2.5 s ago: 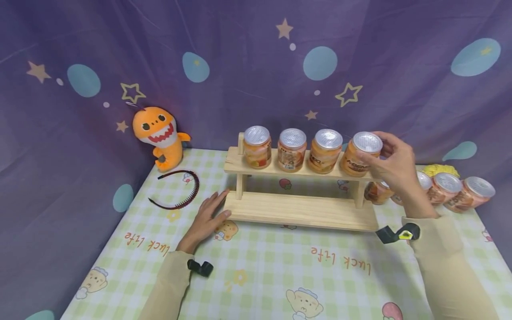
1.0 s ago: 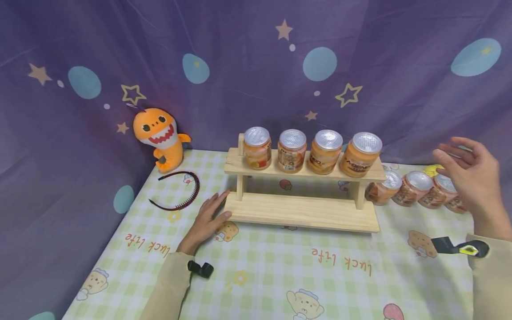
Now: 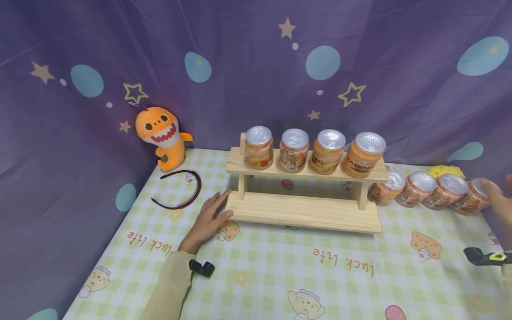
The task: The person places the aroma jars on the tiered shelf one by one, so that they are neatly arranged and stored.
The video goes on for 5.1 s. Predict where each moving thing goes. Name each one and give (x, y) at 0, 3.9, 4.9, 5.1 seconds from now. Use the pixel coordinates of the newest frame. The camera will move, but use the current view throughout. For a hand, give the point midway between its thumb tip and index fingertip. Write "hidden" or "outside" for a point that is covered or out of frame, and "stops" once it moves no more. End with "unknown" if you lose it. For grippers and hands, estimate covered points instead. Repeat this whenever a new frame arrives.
orange aroma jar with silver lid: (474, 196) (459, 171) (356, 182) (340, 185)

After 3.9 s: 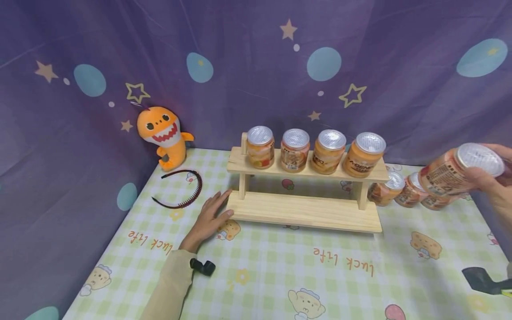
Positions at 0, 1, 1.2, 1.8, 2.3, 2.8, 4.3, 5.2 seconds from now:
orange aroma jar with silver lid: (458, 171) (357, 181) (340, 184) (295, 192) (269, 198) (253, 198) stops
right hand: (457, 156) (352, 172) (336, 175) (289, 184) (259, 191) (244, 191) (278, 193) (370, 194)

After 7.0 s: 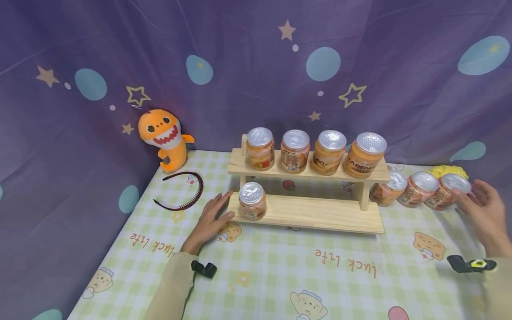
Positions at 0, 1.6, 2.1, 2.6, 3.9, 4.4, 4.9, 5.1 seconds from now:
orange aroma jar with silver lid: (447, 191) (472, 186) (471, 182) (469, 177) (356, 191) (320, 197) (296, 201) (291, 202)
right hand: (457, 186) (475, 179) unknown

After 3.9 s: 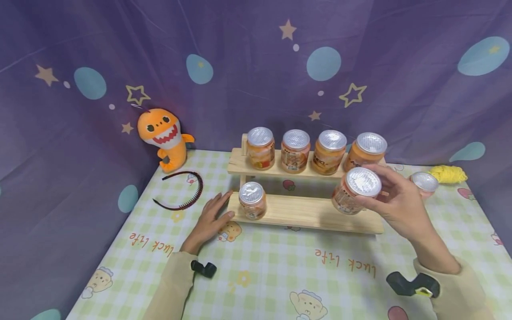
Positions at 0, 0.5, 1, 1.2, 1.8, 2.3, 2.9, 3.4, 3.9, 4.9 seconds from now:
orange aroma jar with silver lid: (356, 191) (320, 197) (296, 200) (291, 201) stops
right hand: (353, 183) (315, 190) (289, 195) (284, 195) (279, 196) (289, 193) (327, 184) (377, 173) (419, 173) (425, 178)

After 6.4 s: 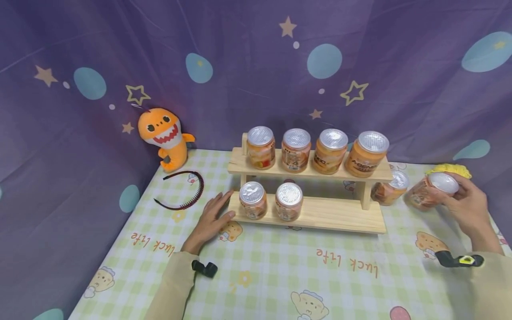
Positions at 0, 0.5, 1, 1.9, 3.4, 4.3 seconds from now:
orange aroma jar with silver lid: (431, 191) (445, 189) (447, 184) (401, 191) (328, 205) (328, 205)
right hand: (431, 180) (445, 178) (447, 174) (398, 182) (320, 197) (341, 192)

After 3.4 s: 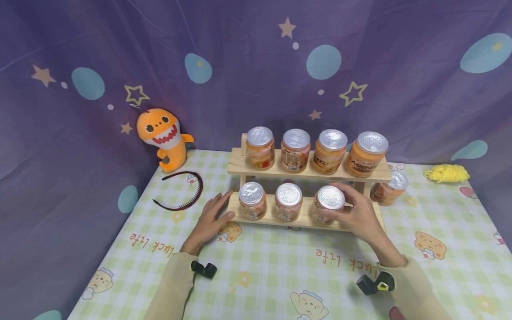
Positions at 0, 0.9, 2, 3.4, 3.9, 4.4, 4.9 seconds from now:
orange aroma jar with silver lid: (390, 188) (390, 188) (390, 188) (389, 188) (401, 190) (421, 190) (433, 187)
right hand: (320, 198) (340, 192) (405, 172) (384, 178) (396, 181) (419, 178) (431, 176)

